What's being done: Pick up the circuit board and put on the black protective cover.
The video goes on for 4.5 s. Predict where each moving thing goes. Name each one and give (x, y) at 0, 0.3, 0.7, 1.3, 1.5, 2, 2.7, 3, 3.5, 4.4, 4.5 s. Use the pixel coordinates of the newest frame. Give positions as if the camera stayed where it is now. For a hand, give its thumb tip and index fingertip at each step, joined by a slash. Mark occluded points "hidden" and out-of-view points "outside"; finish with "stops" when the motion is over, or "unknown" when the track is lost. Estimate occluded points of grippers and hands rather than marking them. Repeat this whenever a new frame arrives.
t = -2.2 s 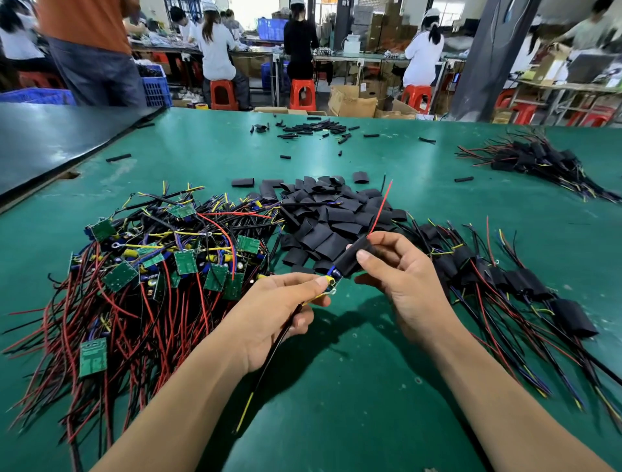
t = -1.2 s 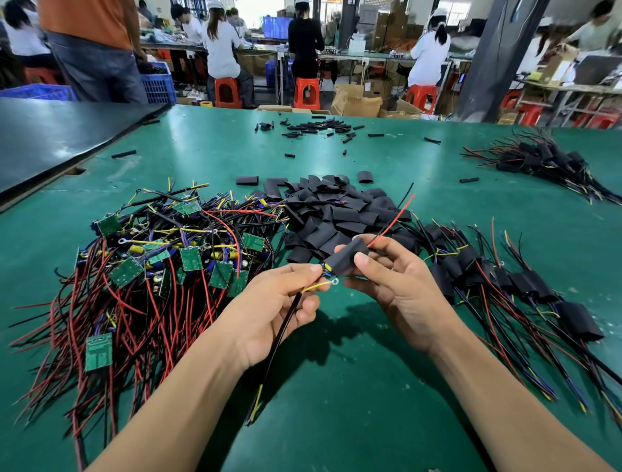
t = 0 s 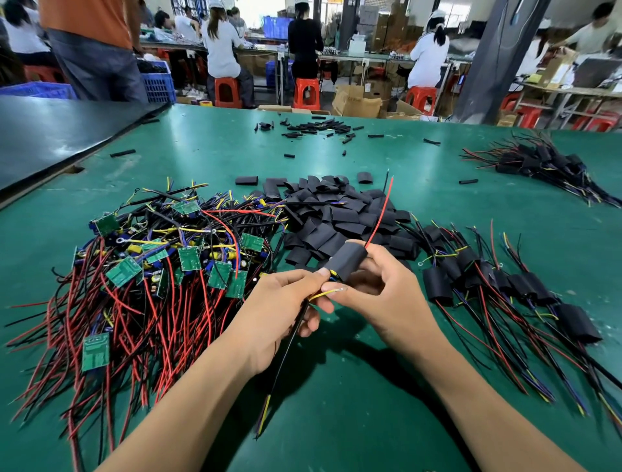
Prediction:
wired green circuit board: (341, 265) (343, 265) (338, 268) (340, 264) (344, 266) (361, 269) (457, 265) hidden hidden hidden hidden
black heat-shrink sleeve: (345, 261) (347, 261) (339, 265) (341, 261) (346, 263) (363, 268) (457, 265) hidden hidden hidden hidden
wired green circuit board: (251, 242) (251, 242) (251, 242) (251, 242) (251, 242) (251, 242) (251, 242) (251, 242) (251, 242) (261, 224) (272, 214)
left hand: (329, 270)/(334, 293) (331, 274)/(337, 278) (329, 282)/(337, 265) (330, 284)/(326, 272) (333, 285)/(327, 273) (329, 272)/(339, 274) (312, 271)/(324, 281) (318, 291)/(329, 294) (330, 310)/(329, 321) (291, 280)/(299, 269) (289, 278)/(296, 259)
right hand: (327, 288)/(337, 257) (329, 286)/(339, 263) (326, 286)/(328, 255) (334, 286)/(331, 258) (352, 261)/(342, 262) (358, 254)/(369, 272) (479, 241)/(437, 249) (448, 231)/(415, 238) (262, 244)/(260, 236) (270, 213)/(264, 211) (277, 200)/(270, 201)

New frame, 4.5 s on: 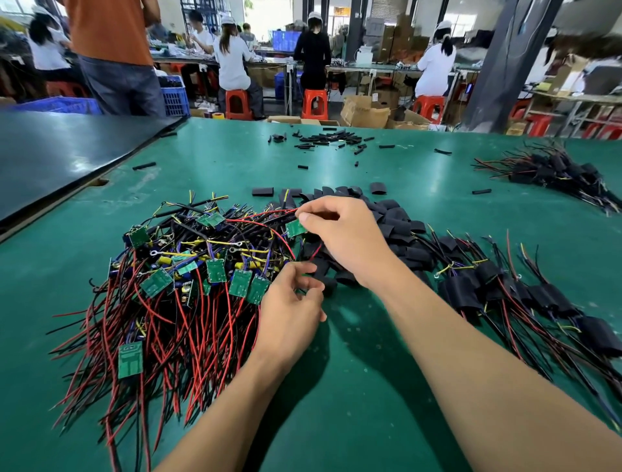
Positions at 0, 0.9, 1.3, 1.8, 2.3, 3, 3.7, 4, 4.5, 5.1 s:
wired green circuit board: (296, 228) (391, 201) (371, 302) (432, 248) (372, 312) (361, 298) (352, 321) (350, 334) (352, 336) (330, 312)
left hand: (312, 291)/(319, 271) (295, 247)/(311, 240) (332, 277)/(340, 281) (341, 289)/(353, 292) (371, 295)/(370, 310) (353, 306)/(353, 311) (363, 302)/(359, 317) (357, 314)/(354, 329) (362, 318)/(366, 327) (340, 294)/(343, 305)
right hand: (301, 215)/(295, 215) (401, 204)/(397, 196) (362, 286)/(347, 292) (422, 246)/(394, 244) (360, 287)/(368, 333) (375, 263)/(371, 275) (382, 254)/(370, 271) (389, 255)/(382, 258) (402, 250)/(390, 254) (362, 290)/(372, 258)

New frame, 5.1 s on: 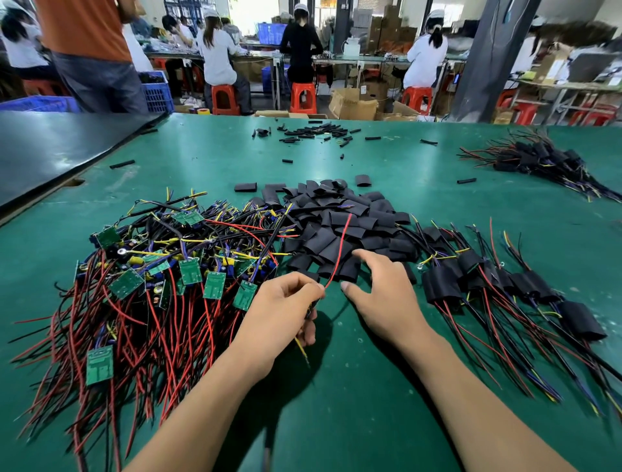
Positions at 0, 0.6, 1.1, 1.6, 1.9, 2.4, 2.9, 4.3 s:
wired green circuit board: (309, 307) (308, 294) (300, 293) (300, 295) (310, 301) hidden hidden hidden
black heat-shrink sleeve: hidden hidden (337, 281) (331, 282) (333, 285) (369, 239) (387, 232) (390, 231)
left hand: (320, 288)/(322, 299) (322, 284)/(322, 286) (328, 283)/(324, 289) (325, 290)/(325, 297) (338, 289)/(337, 279) (321, 280)/(336, 267) (320, 275)/(334, 275) (329, 286)/(321, 304)
right hand: (344, 283)/(354, 251) (339, 283)/(357, 245) (328, 298)/(332, 255) (323, 274)/(324, 266) (333, 276)/(327, 270) (385, 236)/(378, 222) (398, 233)/(397, 218) (400, 228)/(398, 215)

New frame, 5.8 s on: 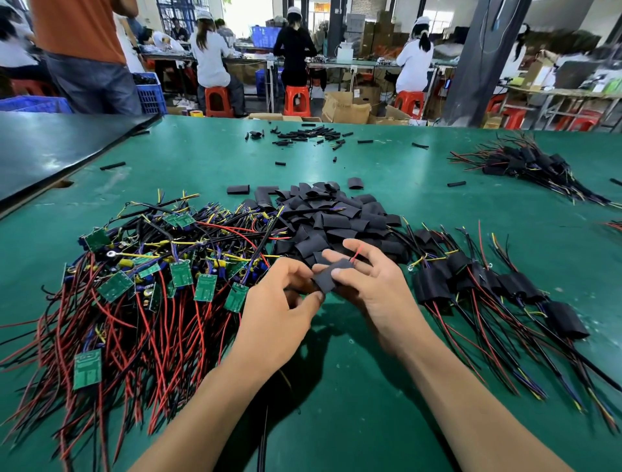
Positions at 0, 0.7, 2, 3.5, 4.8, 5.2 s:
wired green circuit board: (303, 300) (321, 287) (327, 272) (325, 282) (323, 274) (335, 274)
black heat-shrink sleeve: (332, 275) (337, 267) (341, 261) (340, 270) (326, 270) (338, 271)
left hand: (319, 292)/(312, 279) (329, 296)/(318, 286) (310, 273)/(316, 275) (315, 287)/(315, 282) (308, 280)/(308, 284) (319, 287)/(324, 279)
right hand: (331, 271)/(337, 246) (338, 266)/(341, 250) (337, 258)/(340, 254) (334, 265)/(329, 255) (323, 270)/(310, 276) (348, 249)/(328, 264)

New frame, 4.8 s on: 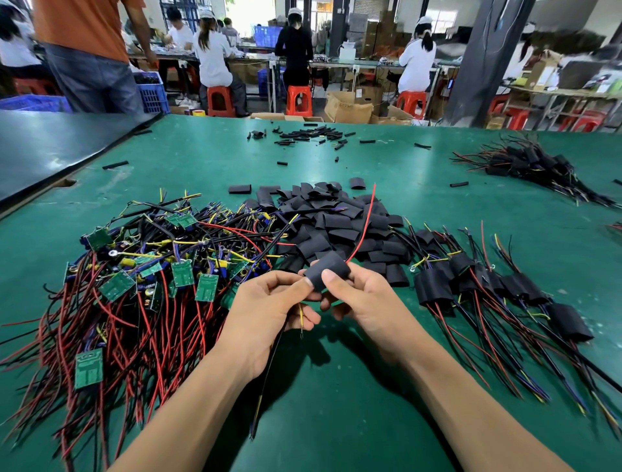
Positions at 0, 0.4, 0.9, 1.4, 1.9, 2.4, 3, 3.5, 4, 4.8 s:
wired green circuit board: (325, 274) (336, 275) (334, 272) (339, 276) (442, 249) hidden hidden hidden hidden hidden
black heat-shrink sleeve: (328, 271) (339, 272) (336, 269) (341, 275) (442, 249) hidden hidden hidden hidden hidden
wired green circuit board: hidden hidden hidden hidden hidden hidden (262, 272) (266, 272) (283, 240) (356, 265)
left hand: (309, 281)/(309, 285) (320, 288)/(325, 280) (319, 275)/(326, 285) (312, 264)/(325, 279) (276, 253)/(317, 281) (311, 286)/(316, 303) (301, 306)/(296, 324) (305, 309)/(297, 323) (300, 293)/(304, 305) (297, 279)/(310, 274)
right hand: (324, 270)/(312, 276) (350, 250)/(330, 265) (363, 247)/(327, 250) (349, 255)/(334, 273) (449, 254)/(430, 247) (414, 240)/(397, 253) (260, 266)/(265, 268) (260, 267)/(265, 260) (286, 234)/(280, 232) (366, 262)/(361, 262)

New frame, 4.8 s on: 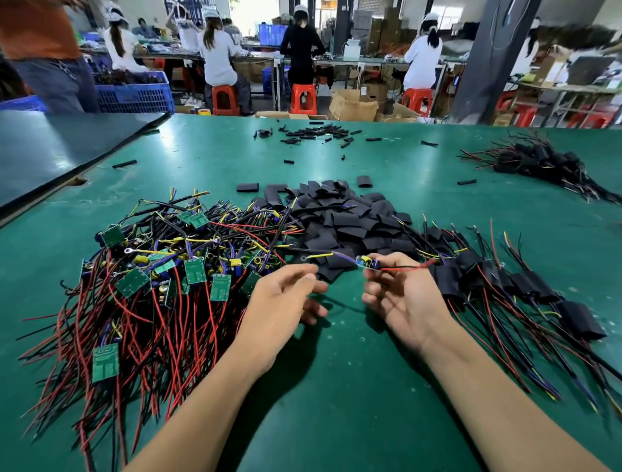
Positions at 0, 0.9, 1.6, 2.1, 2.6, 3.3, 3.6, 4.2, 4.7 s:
wired green circuit board: (366, 263) (324, 291) (298, 294) (294, 293) hidden hidden hidden hidden (307, 326)
black heat-shrink sleeve: (341, 259) (341, 259) (350, 274) (337, 276) (349, 264) (376, 247) (385, 243) (378, 245) (353, 254)
left hand: (308, 276)/(320, 271) (321, 280)/(319, 287) (315, 279)/(315, 286) (315, 262)/(313, 297) (311, 275)/(321, 287) (317, 274)/(332, 282) (318, 278)/(329, 286) (314, 274)/(325, 282) (321, 276)/(327, 280)
right hand: (376, 260)/(372, 260) (327, 277)/(323, 286) (335, 276)/(338, 264) (336, 266)/(349, 276) (347, 260)/(348, 250) (382, 240)/(382, 236) (393, 236)/(392, 232) (378, 240)/(387, 229) (355, 253)/(361, 243)

